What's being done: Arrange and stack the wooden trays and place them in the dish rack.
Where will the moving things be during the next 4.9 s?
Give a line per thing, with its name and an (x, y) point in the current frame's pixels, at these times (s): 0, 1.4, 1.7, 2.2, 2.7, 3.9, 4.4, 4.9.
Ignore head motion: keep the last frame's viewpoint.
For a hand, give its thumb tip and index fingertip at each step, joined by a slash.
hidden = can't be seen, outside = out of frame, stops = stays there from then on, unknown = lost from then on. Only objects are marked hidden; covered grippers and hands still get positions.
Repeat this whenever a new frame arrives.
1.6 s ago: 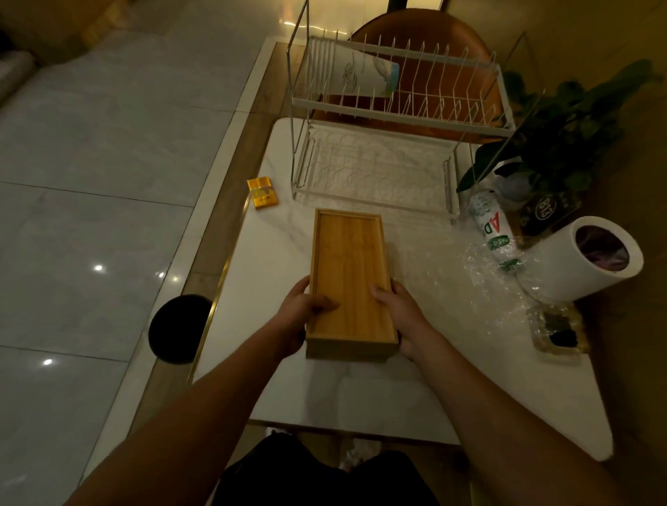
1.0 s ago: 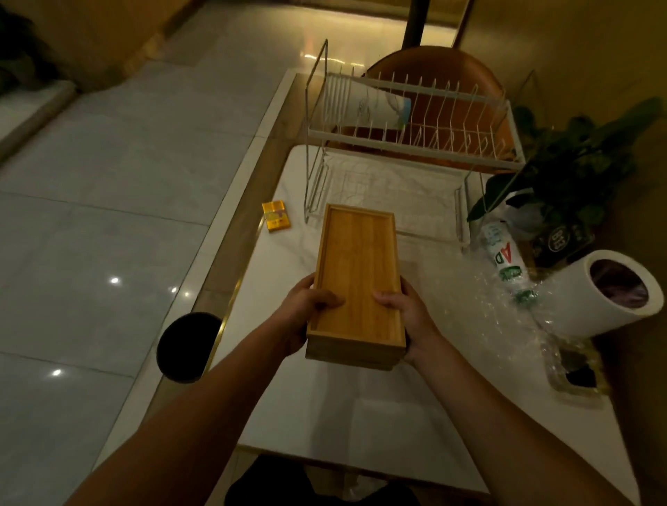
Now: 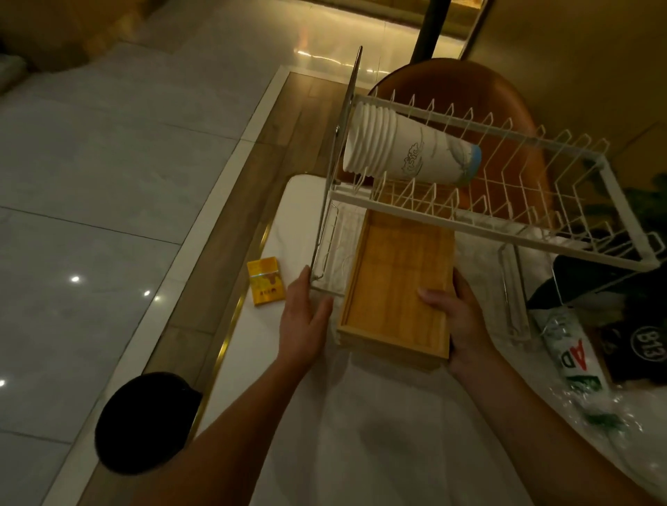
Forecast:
stack of wooden trays: (402, 273) (387, 247) (385, 246) (389, 247) (389, 248) (375, 236) stops
left hand: (330, 294)/(308, 266) (313, 291)/(309, 271) (316, 283)/(314, 273) (357, 279)/(339, 293) (363, 278)/(342, 295) (351, 272)/(335, 281) (350, 272)/(334, 282) (347, 269)/(329, 281)
right hand: (418, 291)/(428, 259) (401, 252)/(405, 232) (399, 253)/(404, 233) (401, 254)/(412, 239) (410, 255)/(425, 249) (389, 248)/(412, 228) (386, 247)/(407, 226) (384, 244)/(407, 223)

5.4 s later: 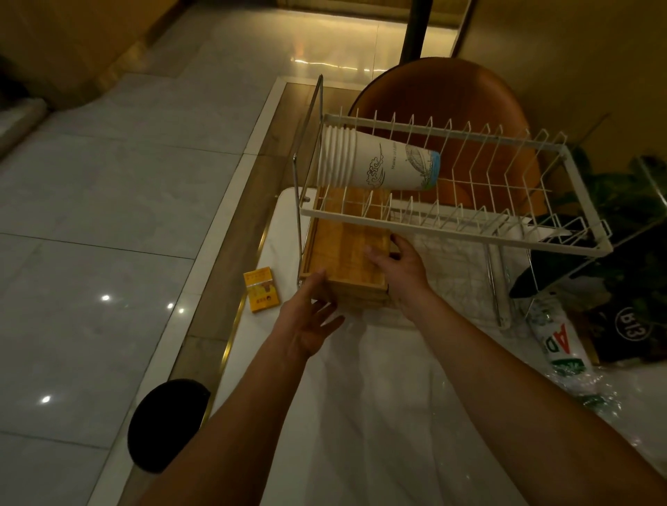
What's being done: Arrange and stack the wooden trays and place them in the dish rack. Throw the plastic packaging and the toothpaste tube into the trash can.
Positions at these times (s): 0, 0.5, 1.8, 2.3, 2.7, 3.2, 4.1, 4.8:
clear plastic packaging: (586, 407) (586, 407) (586, 407) (566, 498) (526, 491) (549, 471) (555, 474) (547, 499)
left hand: (327, 272)/(316, 288) (343, 367)/(322, 339) (483, 470)/(415, 431) (447, 457)/(437, 449) (435, 468)/(412, 416) (398, 459)/(413, 433) (574, 474)/(470, 387) (553, 474)/(488, 395)
right hand: (366, 244)/(385, 233) (406, 320)/(406, 315) (589, 488)/(652, 464) (588, 492)/(604, 475) (633, 491)/(631, 491) (642, 503)/(637, 484) (607, 452)/(587, 428) (516, 455)/(533, 445)

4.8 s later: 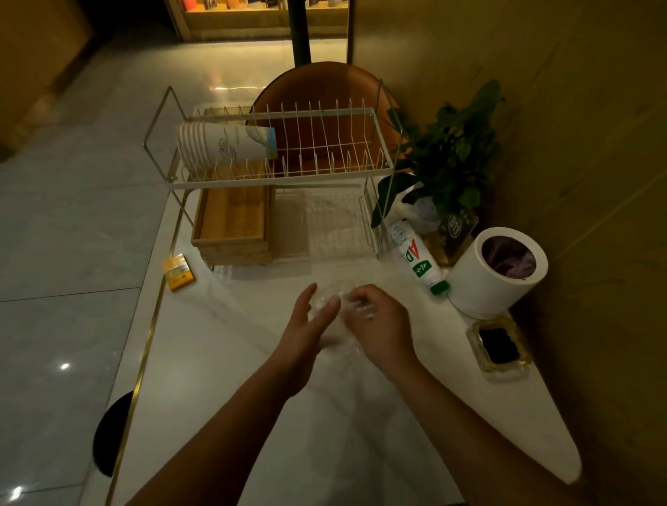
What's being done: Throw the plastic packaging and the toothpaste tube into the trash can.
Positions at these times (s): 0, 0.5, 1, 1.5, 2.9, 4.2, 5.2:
clear plastic packaging: (340, 316) (330, 322) (303, 296) (292, 290) (151, 410) outside (101, 439)
white AD bottle with green cap: (415, 255) (415, 255) (409, 247) (410, 250) (283, 362) (60, 451) (139, 440)
left hand: (340, 300)/(324, 280) (330, 287)/(336, 282) (316, 289)/(317, 294) (308, 291)/(308, 300) (162, 407)/(155, 414) outside (94, 428)/(95, 425)
right hand: (342, 310)/(346, 298) (340, 307)/(335, 294) (411, 273)/(417, 255) (416, 275)/(428, 255) (272, 416)/(290, 372) outside/(33, 446) (110, 442)/(127, 422)

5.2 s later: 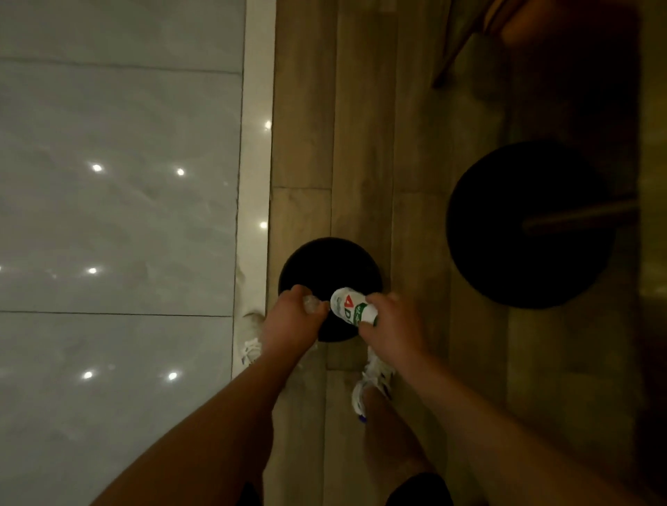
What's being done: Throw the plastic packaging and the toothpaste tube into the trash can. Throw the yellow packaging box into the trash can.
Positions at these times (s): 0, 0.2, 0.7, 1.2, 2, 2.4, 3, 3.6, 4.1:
clear plastic packaging: (311, 304) (314, 297) (327, 286) stops
left hand: (329, 300)/(313, 290) (329, 288)/(313, 284) (336, 276)/(316, 272) (326, 295)/(318, 271) (334, 349)/(328, 302) (313, 360)/(317, 292) outside/(650, 47) outside outside
right hand: (361, 323)/(367, 295) (353, 316)/(360, 293) (346, 308)/(346, 287) (357, 307)/(355, 287) (420, 355)/(431, 305) (509, 414)/(523, 343) outside outside outside

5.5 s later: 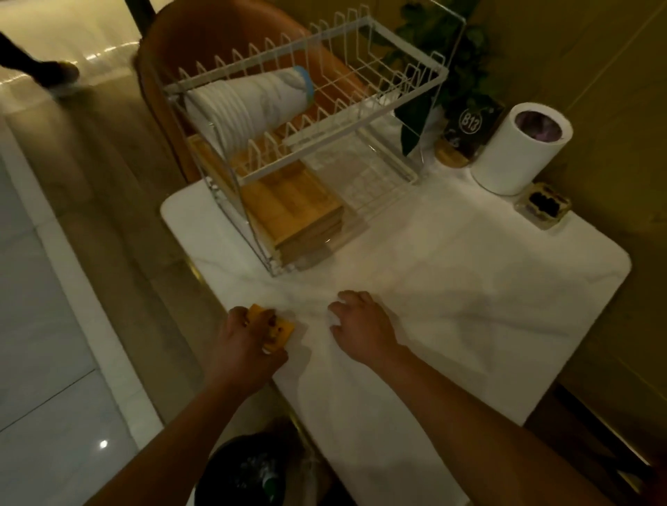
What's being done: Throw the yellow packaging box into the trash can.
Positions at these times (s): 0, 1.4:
small yellow box: (270, 328) (220, 458)
left hand: (283, 353)/(271, 314) (249, 484)/(204, 442)
right hand: (333, 326)/(331, 305) (211, 460)/(218, 459)

